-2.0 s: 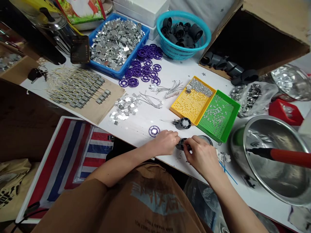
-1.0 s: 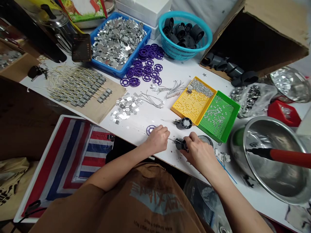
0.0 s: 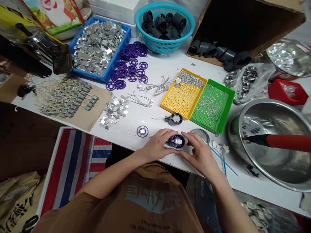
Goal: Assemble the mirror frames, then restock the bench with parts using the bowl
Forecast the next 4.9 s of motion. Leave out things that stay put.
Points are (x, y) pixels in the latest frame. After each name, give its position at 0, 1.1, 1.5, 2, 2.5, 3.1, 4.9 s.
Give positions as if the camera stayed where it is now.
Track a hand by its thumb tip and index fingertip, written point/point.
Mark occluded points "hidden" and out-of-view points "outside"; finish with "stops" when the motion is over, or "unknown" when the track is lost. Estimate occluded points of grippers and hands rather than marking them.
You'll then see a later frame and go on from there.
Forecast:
black round housing with purple ring: (177, 142) (177, 141) (177, 143) (156, 145) (158, 147) (146, 147) (130, 125)
left hand: (179, 152)/(179, 134) (179, 149)/(180, 136) (180, 153)/(181, 137) (160, 153)/(161, 137) (138, 144)/(139, 146) (129, 149)/(128, 152) unknown
right hand: (178, 149)/(180, 133) (183, 146)/(180, 134) (182, 147)/(180, 137) (156, 153)/(155, 136) (156, 152)/(156, 138) (144, 155)/(144, 140) (147, 107)/(148, 107)

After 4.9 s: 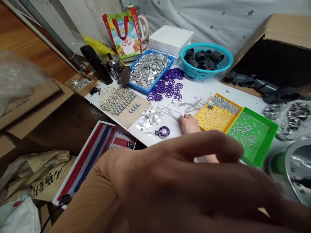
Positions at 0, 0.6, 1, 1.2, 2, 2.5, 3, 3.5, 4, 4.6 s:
purple plastic ring: (171, 141) (171, 141) (171, 141) (171, 141) (182, 151) (182, 152) (185, 157) (194, 164) (195, 162) (191, 163)
thin white wire: (175, 116) (198, 164) (198, 167) (195, 167) (193, 162) (190, 164) (193, 164) (190, 161) (188, 158) (187, 158)
right hand: (180, 120)/(180, 121) (204, 171)/(207, 176) (208, 174)/(208, 173) (201, 174)/(198, 167) (197, 166)/(196, 166) (195, 169)/(193, 171) (196, 165)/(195, 168) (188, 165)/(195, 157) (192, 167)/(195, 155) (194, 170)/(197, 161)

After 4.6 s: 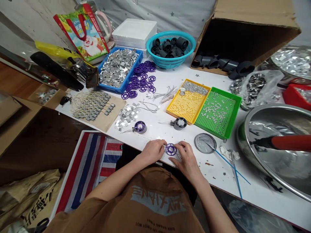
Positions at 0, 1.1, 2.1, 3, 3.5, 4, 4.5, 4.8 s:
purple plastic ring: (171, 150) (169, 150) (169, 153) (169, 151) (170, 153) (181, 153) (195, 153) (206, 149)
thin white wire: (166, 146) (176, 153) (161, 148) (159, 148) (161, 149) (162, 145) (181, 143) (188, 141)
left hand: (162, 147)/(167, 145) (170, 157)/(169, 145) (155, 145)/(159, 145) (152, 147)/(157, 146) (155, 147)/(159, 145) (158, 144)/(159, 142) (179, 141)/(179, 134) (181, 133)/(180, 122)
right hand: (173, 156)/(174, 147) (176, 153)/(176, 151) (166, 153)/(163, 149) (166, 155)/(166, 144) (162, 154)/(162, 141) (168, 149)/(164, 145) (184, 145)/(183, 142) (195, 141)/(195, 141)

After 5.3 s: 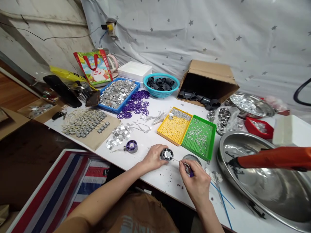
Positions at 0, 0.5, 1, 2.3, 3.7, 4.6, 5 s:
purple plastic ring: (190, 171) (176, 169) (171, 164) (168, 161) hidden hidden hidden
black round housing: (167, 155) (162, 164) (162, 164) (162, 164) (160, 164) stops
thin white wire: (177, 161) (169, 163) (165, 160) (161, 159) (156, 160) stops
left hand: (168, 162)/(169, 149) (157, 168)/(156, 161) (155, 164)/(157, 163) (155, 162)/(156, 163) (154, 162)/(156, 161) (154, 160)/(156, 158) (156, 162)/(157, 160)
right hand: (181, 163)/(181, 163) (169, 163)/(170, 165) (166, 161)/(166, 164) (163, 159)/(166, 164) (161, 160)/(162, 162) (158, 170)/(160, 162) (159, 165)/(161, 165)

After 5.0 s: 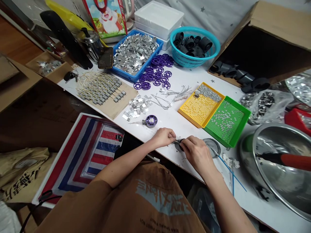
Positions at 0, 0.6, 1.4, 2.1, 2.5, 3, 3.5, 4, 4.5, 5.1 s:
purple plastic ring: hidden hidden (187, 143) (189, 144) (188, 144) (187, 146) (187, 132) (189, 130) stops
black round housing: (180, 145) (180, 144) (186, 145) (187, 145) (187, 144) (186, 147) (186, 133) (188, 131) stops
orange electric screwdriver: (294, 160) (294, 160) (294, 160) (294, 160) (294, 160) (294, 160) outside (250, 98) (248, 100) (279, 117)
left hand: (175, 140)/(176, 139) (170, 137)/(173, 137) (170, 140)/(173, 136) (188, 151)/(191, 139) (187, 151)/(189, 139) (187, 154)/(189, 139) (187, 141)/(192, 128) (193, 141)/(192, 126) (195, 140)/(193, 125) (195, 139)/(192, 126)
right hand: (181, 144)/(182, 145) (177, 146)/(179, 138) (183, 150)/(188, 134) (191, 151)/(192, 141) (190, 150)/(191, 141) (240, 161)/(259, 158) outside (229, 92)/(231, 92) (229, 93)/(230, 93) (237, 110)/(239, 106)

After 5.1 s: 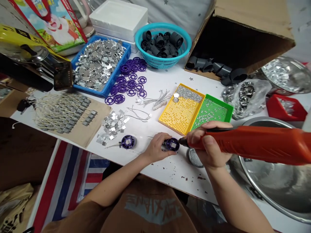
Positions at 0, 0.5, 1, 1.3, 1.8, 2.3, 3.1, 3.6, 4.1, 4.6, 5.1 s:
black round housing with purple ring: (128, 142) (128, 142) (128, 142) (128, 142) (128, 142) (128, 142) (128, 142) (144, 141) (163, 143) stops
purple plastic ring: (173, 144) (172, 144) (172, 143) (172, 143) (172, 142) (172, 143) (178, 150) (180, 156) stops
black round housing: (172, 146) (171, 145) (171, 145) (171, 144) (171, 143) (171, 144) (177, 152) (178, 155) stops
orange electric screwdriver: (253, 143) (229, 133) (233, 109) (217, 108) (269, 116) (254, 166) (268, 132) (216, 109) (231, 107) (230, 142) (208, 124)
left hand: (177, 154)/(172, 139) (177, 154)/(172, 139) (178, 154)/(172, 138) (178, 153)/(171, 136) (177, 153)/(172, 137) (177, 152)/(172, 137) (181, 164)/(178, 144) (146, 146)/(149, 134) (166, 152)/(165, 136) stops
right hand: (205, 136)/(208, 128) (183, 135)/(186, 130) (205, 109)/(208, 104) (193, 107)/(197, 104) (218, 114)/(221, 106) (202, 152)/(207, 141) (212, 125)/(216, 117) (191, 108)/(193, 104) (202, 107)/(204, 101) (183, 140)/(184, 127) (170, 133)/(173, 127)

